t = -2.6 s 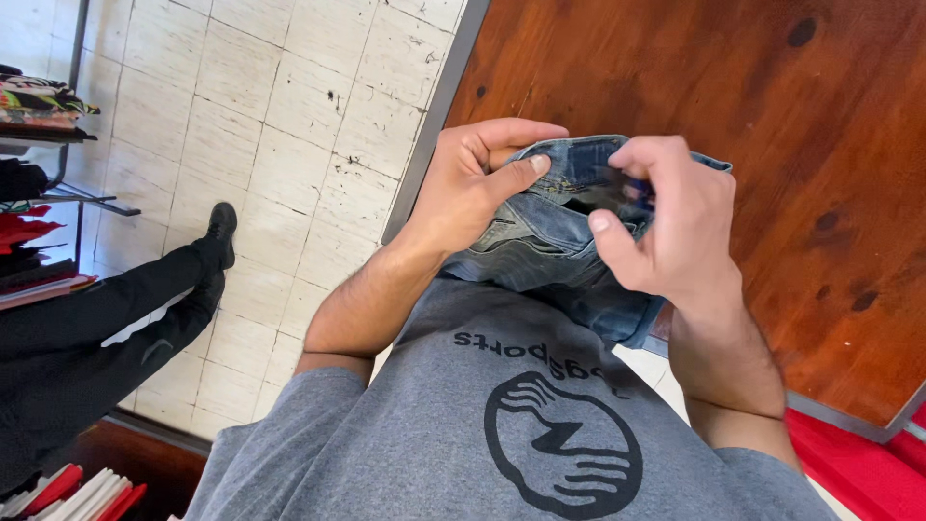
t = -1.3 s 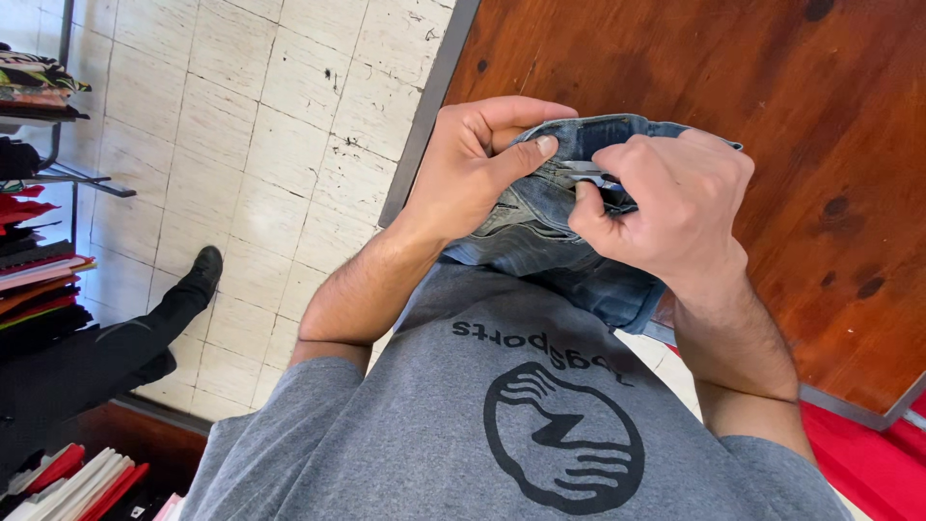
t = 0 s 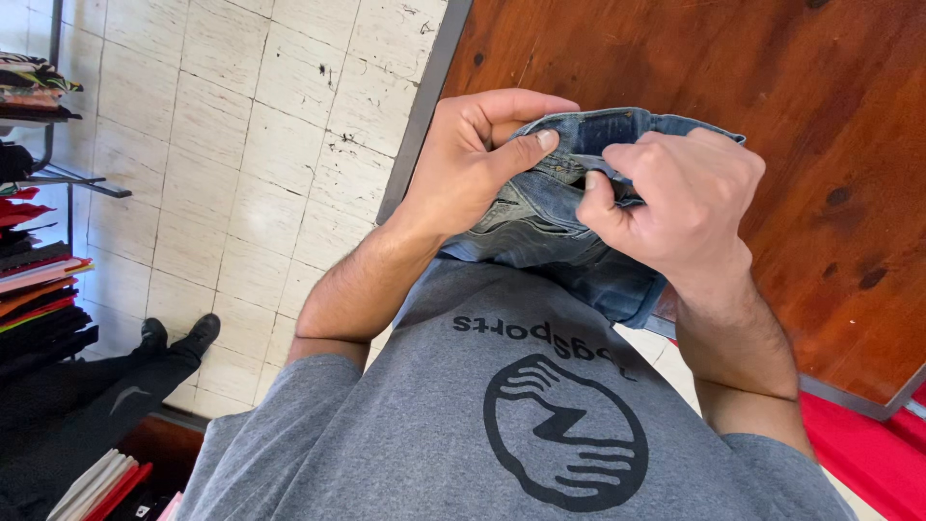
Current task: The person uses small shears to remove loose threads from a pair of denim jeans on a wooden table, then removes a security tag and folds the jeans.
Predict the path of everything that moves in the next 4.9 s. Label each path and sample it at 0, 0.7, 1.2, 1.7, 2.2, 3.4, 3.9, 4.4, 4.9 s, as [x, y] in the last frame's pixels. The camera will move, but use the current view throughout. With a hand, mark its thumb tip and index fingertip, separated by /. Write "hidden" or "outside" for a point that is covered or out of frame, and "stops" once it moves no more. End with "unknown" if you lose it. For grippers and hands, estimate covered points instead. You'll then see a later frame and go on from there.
faded blue denim jeans: [564, 224] [564, 223] [578, 217] [582, 227] [578, 235] [578, 224] [577, 225] [582, 230] [574, 198]
small blue-handled shears: [611, 181] [603, 181] [710, 144] [679, 167] [620, 218] [620, 221] [623, 221] [634, 210] [709, 199]
left hand: [556, 138]/[575, 112] [554, 137]/[574, 112] [534, 138]/[534, 143] [569, 154]/[494, 133] [569, 160]/[504, 153] [565, 166]/[508, 160] [560, 166]/[504, 161] [569, 176]/[504, 166] [501, 44]/[498, 48]
right hand: [601, 160]/[613, 161] [588, 169]/[605, 161] [662, 123]/[712, 66] [634, 144]/[646, 157] [584, 186]/[592, 185] [606, 214]/[620, 197] [608, 218]/[625, 197] [619, 203]/[642, 184] [686, 178]/[732, 162]

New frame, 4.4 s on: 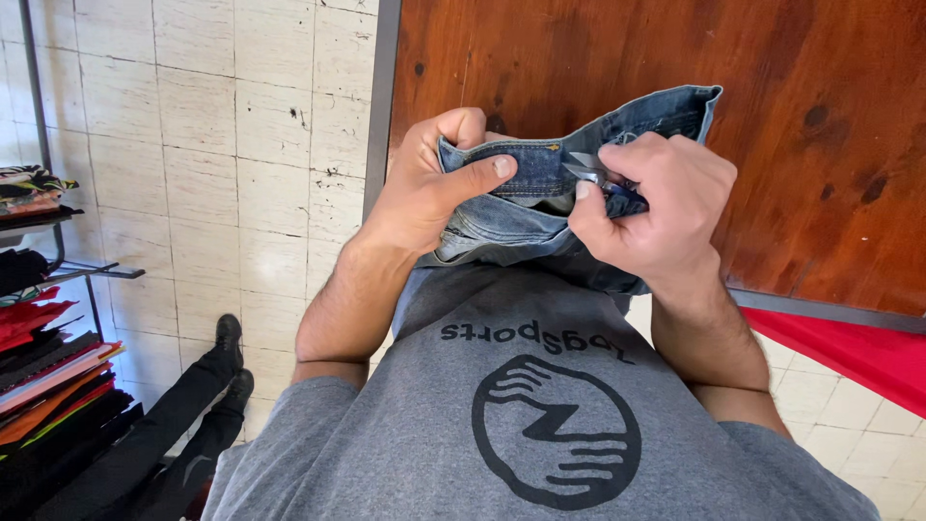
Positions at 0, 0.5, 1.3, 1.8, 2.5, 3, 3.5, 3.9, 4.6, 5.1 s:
faded blue denim jeans: [547, 214] [535, 184] [551, 174] [553, 183] [558, 190] [559, 187] [546, 197] [524, 239] [456, 363] [433, 447]
small blue-handled shears: [602, 181] [676, 153] [790, 161] [778, 148] stops
left hand: [521, 165]/[456, 170] [425, 54]/[423, 58] [541, 130]/[543, 116] [551, 127]/[544, 128] [581, 120]/[572, 123] [564, 144]/[561, 147] [579, 153]/[579, 149] [549, 229]/[552, 214] [465, 385]/[454, 373] [428, 464]/[420, 457]
right hand: [578, 179]/[598, 155] [641, 138]/[683, 112] [717, 138]/[739, 122] [584, 136]/[617, 84] [588, 135]/[595, 128] [583, 160]/[595, 161] [575, 179]/[569, 179] [563, 217]/[558, 218] [466, 358]/[484, 352] [437, 451]/[448, 433]

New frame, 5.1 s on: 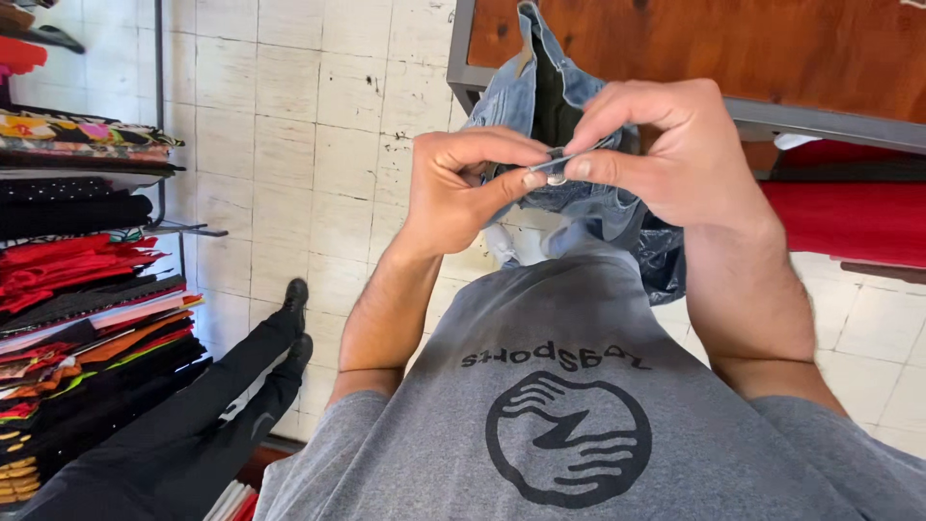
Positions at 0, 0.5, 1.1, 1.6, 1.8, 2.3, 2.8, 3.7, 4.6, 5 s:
faded blue denim jeans: [557, 159] [626, 217] [707, 154] [676, 179] [666, 215] [670, 199] [672, 217] [618, 176] [661, 117] [757, 43]
left hand: [551, 181]/[546, 158] [607, 165]/[607, 154] [669, 175]/[670, 159] [648, 207]/[647, 193] [641, 221]/[639, 207] [638, 207]/[642, 200] [632, 220]/[634, 206] [588, 218]/[579, 216] [649, 185]/[654, 135] [758, 110]/[767, 59]
right hand: [560, 171]/[573, 149] [619, 165]/[629, 150] [688, 182]/[692, 174] [665, 228]/[684, 213] [659, 243]/[680, 222] [659, 237]/[687, 232] [653, 231]/[664, 207] [593, 239]/[599, 221] [666, 125]/[689, 154] [747, 59]/[788, 76]

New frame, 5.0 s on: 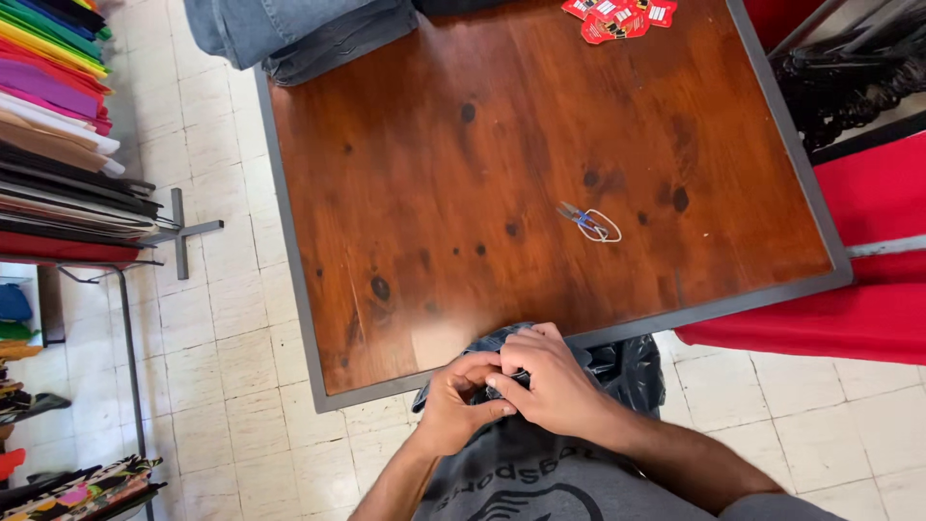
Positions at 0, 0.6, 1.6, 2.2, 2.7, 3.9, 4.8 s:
faded blue denim jeans: [492, 362] [500, 364] [447, 409] [424, 482] [409, 492] [436, 332] [485, 297]
small blue-handled shears: [584, 221] [558, 160] [544, 103] stops
left hand: [517, 406]/[506, 366] [556, 390]/[548, 374] [489, 432]/[470, 453] outside/[402, 507] outside [238, 262]/[202, 285] [452, 379]/[428, 350]
right hand: [491, 375]/[519, 382] [538, 203]/[561, 158] [494, 454]/[513, 420] [446, 517]/[478, 487] [471, 482]/[491, 454] [648, 172]/[693, 166] [573, 293]/[582, 281]

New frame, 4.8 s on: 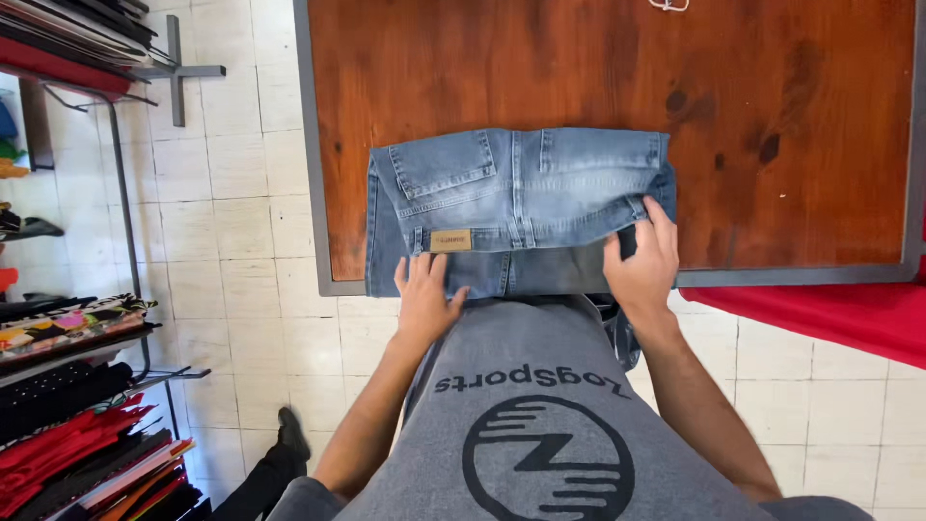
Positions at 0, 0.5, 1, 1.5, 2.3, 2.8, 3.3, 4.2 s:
faded blue denim jeans: [518, 217] [516, 226] [507, 198] [505, 211] stops
left hand: [464, 294]/[445, 260] [474, 234]/[443, 190] [461, 161]/[430, 117] [436, 193]/[400, 153] [321, 205]/[293, 205] [319, 238]/[314, 236] [340, 216]/[322, 199] [396, 228]/[385, 189]
right hand: [617, 231]/[631, 220] [540, 227]/[570, 185] [533, 150]/[562, 106] [558, 178]/[556, 172] [755, 125]/[758, 128] [788, 138]/[789, 133] [853, 168]/[855, 184] [801, 211]/[795, 229]

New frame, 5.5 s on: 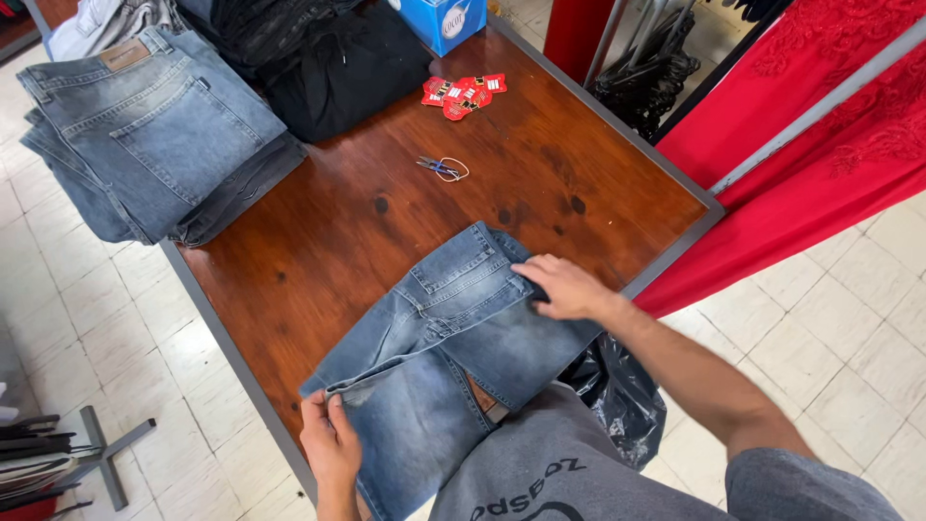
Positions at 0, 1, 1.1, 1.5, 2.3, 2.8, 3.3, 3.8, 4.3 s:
faded blue denim jeans: [441, 355] [454, 381] [458, 370] [480, 397] outside outside outside outside [593, 434]
left hand: [333, 399]/[328, 396] [391, 432]/[390, 409] [356, 427]/[367, 415] [343, 457]/[361, 453] outside outside outside outside [330, 515]/outside
right hand: [531, 308]/[510, 267] [500, 266]/[513, 271] [509, 247]/[508, 250] [595, 307]/[582, 295] outside outside outside outside [668, 319]/[691, 325]

